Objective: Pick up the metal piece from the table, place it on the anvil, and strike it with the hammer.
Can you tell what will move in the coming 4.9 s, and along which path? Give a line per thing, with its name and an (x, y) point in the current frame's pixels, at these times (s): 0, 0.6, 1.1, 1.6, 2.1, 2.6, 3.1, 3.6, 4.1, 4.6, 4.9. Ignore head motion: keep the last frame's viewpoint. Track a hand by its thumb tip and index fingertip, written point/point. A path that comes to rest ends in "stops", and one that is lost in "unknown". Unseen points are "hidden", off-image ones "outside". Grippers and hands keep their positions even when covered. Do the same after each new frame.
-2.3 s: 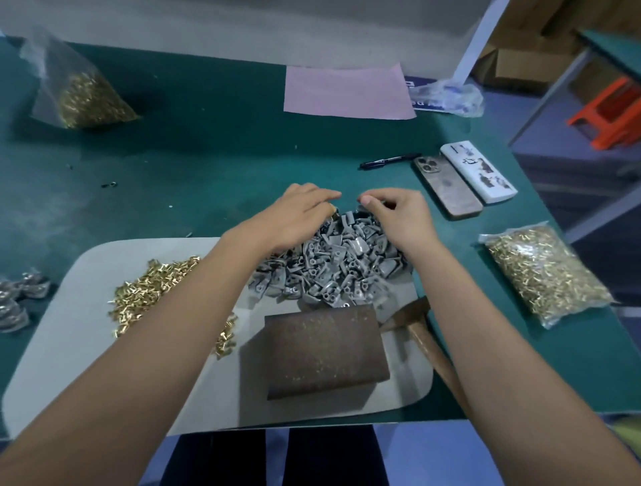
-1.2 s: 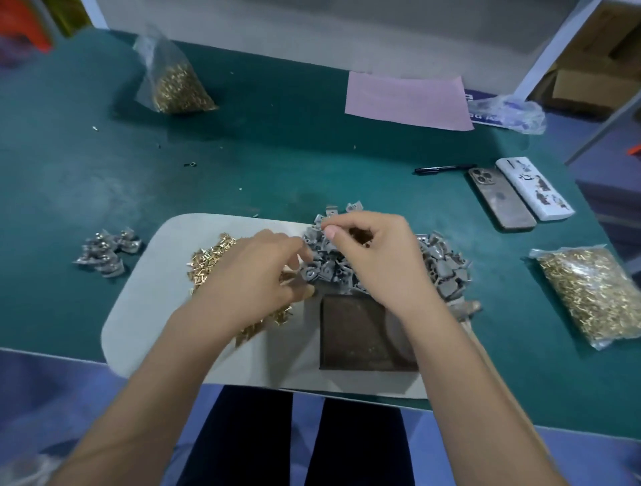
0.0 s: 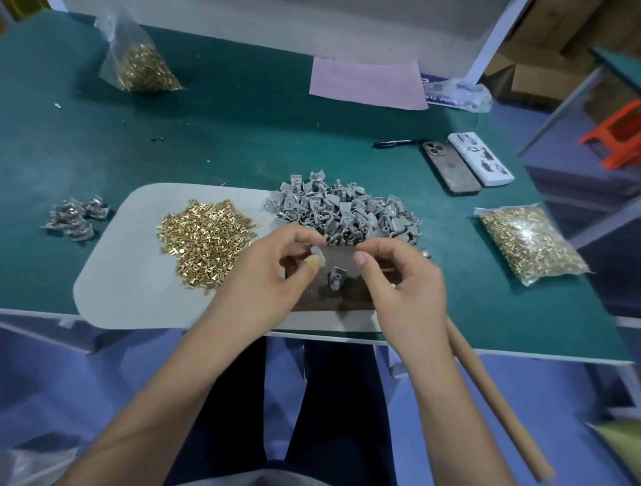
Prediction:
wooden-handled hammer: (473, 366) (473, 366) (473, 366) (473, 366) (473, 366) (402, 269) (429, 267) (493, 377) (377, 258) (377, 270) (507, 398)
small gray metal piece: (317, 255) (314, 263) (322, 277) (321, 275) (321, 275) (327, 278) (328, 278) (329, 279) (327, 278) (327, 279) (333, 272)
left hand: (319, 258)/(327, 245) (309, 267)/(308, 261) (319, 276)/(320, 268) (319, 279)/(319, 269) (320, 278)/(318, 269) (320, 276)/(317, 272) (321, 278)/(318, 269) (322, 277)/(318, 271) (322, 278)/(318, 270) (323, 277)/(321, 270) (322, 274)/(322, 275)
right hand: (360, 256)/(356, 253) (340, 275)/(333, 270) (334, 279)/(327, 274) (329, 273)/(322, 276) (329, 276)/(319, 275) (412, 266)/(413, 263) (428, 273)/(423, 281) (375, 275)/(369, 257) (379, 271)/(375, 249) (382, 276)/(377, 252) (447, 320)/(433, 278)

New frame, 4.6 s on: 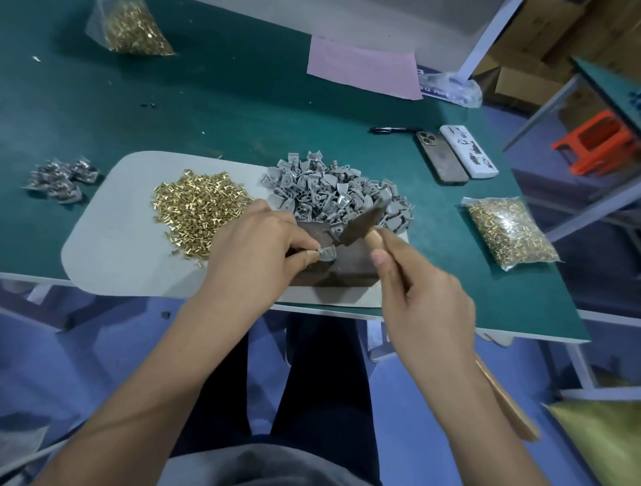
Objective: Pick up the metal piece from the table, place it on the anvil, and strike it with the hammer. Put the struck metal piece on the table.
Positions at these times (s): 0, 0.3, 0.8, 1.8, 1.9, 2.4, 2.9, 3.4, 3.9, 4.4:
wooden-handled hammer: (379, 245) (486, 367) (442, 322) stops
small gray metal piece: (327, 253) (333, 247) (281, 236) (67, 198) stops
small gray metal piece: (337, 231) (337, 231) (337, 231) (337, 231) (337, 231) (337, 231) (336, 229) (336, 227) (348, 233) (328, 254)
left hand: (323, 252)/(320, 245) (322, 248)/(322, 249) (273, 246)/(275, 239) (59, 219)/(55, 212) (84, 225)/(80, 221) (174, 226)/(179, 220) (250, 209)/(258, 219) (355, 237)/(346, 209) (356, 239)/(353, 222) (319, 257)/(324, 224)
right hand: (383, 249)/(378, 228) (435, 298)/(424, 259) (292, 240)/(287, 237) (66, 187)/(74, 190) (90, 175)/(93, 181) (208, 214)/(202, 211) (261, 221)/(253, 208) (386, 233)/(384, 238) (373, 230)/(370, 234) (363, 237)/(361, 238)

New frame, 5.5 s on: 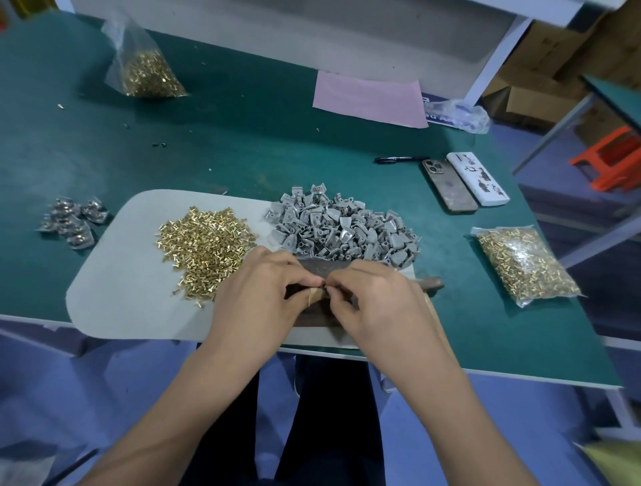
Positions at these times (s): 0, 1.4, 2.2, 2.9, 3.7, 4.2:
wooden-handled hammer: (445, 341) (383, 285) (387, 270) (501, 407) (452, 379) (452, 379)
small gray metal piece: (325, 288) (335, 292) (335, 291) (334, 293) (215, 276) (87, 264)
left hand: (323, 290)/(323, 279) (329, 290)/(326, 282) (329, 290)/(326, 281) (331, 289)/(327, 278) (206, 285)/(207, 279) (54, 281)/(50, 269)
right hand: (330, 282)/(330, 290) (385, 286)/(377, 281) (390, 275)/(380, 257) (431, 297)/(429, 275) (221, 277)/(216, 275) (85, 251)/(89, 258)

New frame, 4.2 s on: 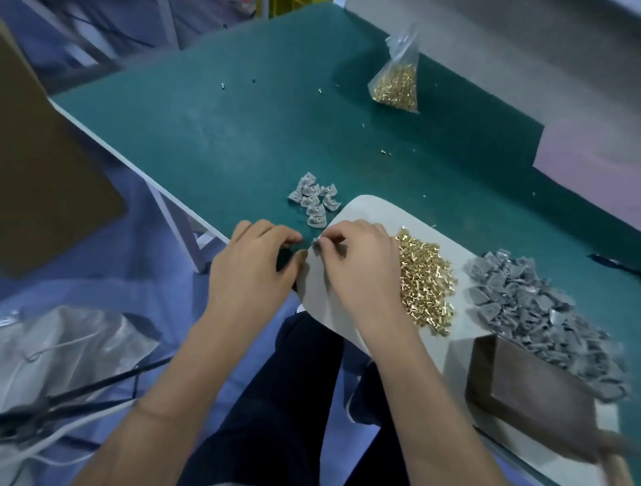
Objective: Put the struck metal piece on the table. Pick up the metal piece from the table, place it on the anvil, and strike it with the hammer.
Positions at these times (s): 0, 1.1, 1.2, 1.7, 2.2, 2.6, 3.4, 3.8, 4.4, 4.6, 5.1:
small gray metal piece: (317, 243) (317, 230) stops
small gray metal piece: hidden hidden hidden hidden hidden hidden (555, 346) (568, 381) (537, 392) (536, 390) (533, 386)
left hand: (298, 250)/(297, 238) (405, 297)/(398, 284) (405, 305)/(401, 290) (433, 295)/(419, 299) (539, 350)/(519, 368) (497, 313)/(502, 293) (550, 348)/(570, 345) (571, 383)/(559, 390) (532, 389)/(543, 368) (529, 385)/(537, 373) (526, 381)/(534, 377)
right hand: (325, 235)/(322, 240) (459, 301)/(449, 300) (453, 304)/(445, 304) (458, 308)/(454, 301) (544, 365)/(541, 361) (586, 376)/(583, 379) (590, 377)/(590, 378) (614, 410)/(613, 411) (585, 411)/(583, 408) (554, 392)/(550, 392) (545, 388)/(535, 389)

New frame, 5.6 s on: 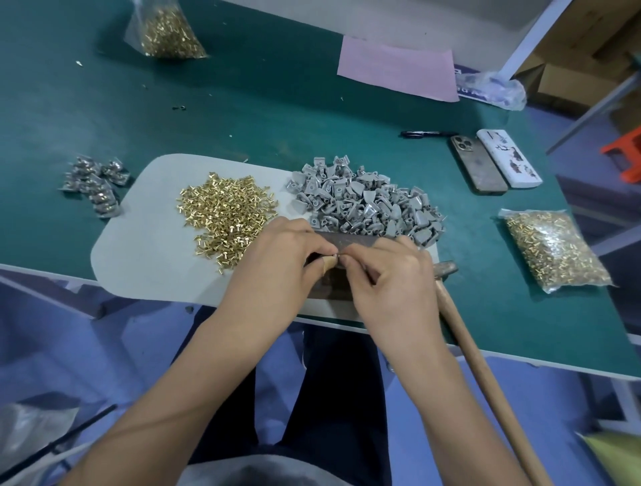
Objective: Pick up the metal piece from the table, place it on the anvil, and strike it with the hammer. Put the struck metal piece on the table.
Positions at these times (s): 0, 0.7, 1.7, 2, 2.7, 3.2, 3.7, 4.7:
wooden-handled hammer: (482, 373) (525, 392) (519, 365) (523, 365) (508, 383) (488, 369) stops
small gray metal piece: (339, 260) (348, 259) (356, 262) (359, 262) (359, 264) (355, 262) (309, 244) (99, 204)
left hand: (335, 258)/(339, 251) (343, 256)/(342, 248) (355, 261)/(354, 246) (355, 261)/(353, 247) (356, 259)/(354, 247) (354, 258)/(352, 248) (295, 243)/(295, 238) (68, 231)/(73, 222)
right hand: (347, 257)/(343, 268) (467, 286)/(457, 288) (400, 253)/(400, 243) (409, 251)/(403, 241) (445, 299)/(439, 266) (371, 267)/(370, 248) (320, 252)/(311, 239) (101, 191)/(98, 190)

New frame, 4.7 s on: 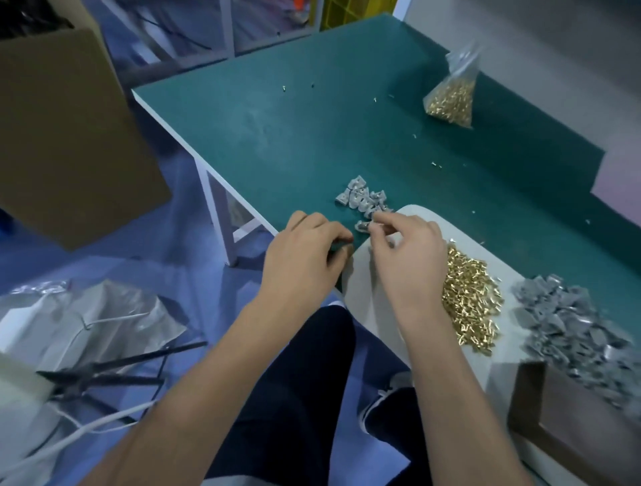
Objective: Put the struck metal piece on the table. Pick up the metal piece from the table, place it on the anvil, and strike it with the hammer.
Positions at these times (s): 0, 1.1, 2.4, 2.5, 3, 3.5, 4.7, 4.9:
small gray metal piece: hidden hidden outside outside (599, 436) (592, 430) (577, 427) (579, 427)
left hand: (345, 243)/(349, 235) (440, 315)/(446, 318) outside outside (631, 420)/(631, 398) (584, 443)/(587, 428) (552, 417)/(572, 416) (570, 425)/(581, 418)
right hand: (380, 222)/(373, 218) (502, 324)/(489, 317) outside outside outside (621, 438)/(614, 437) (601, 427)/(597, 433) (597, 433)/(591, 433)

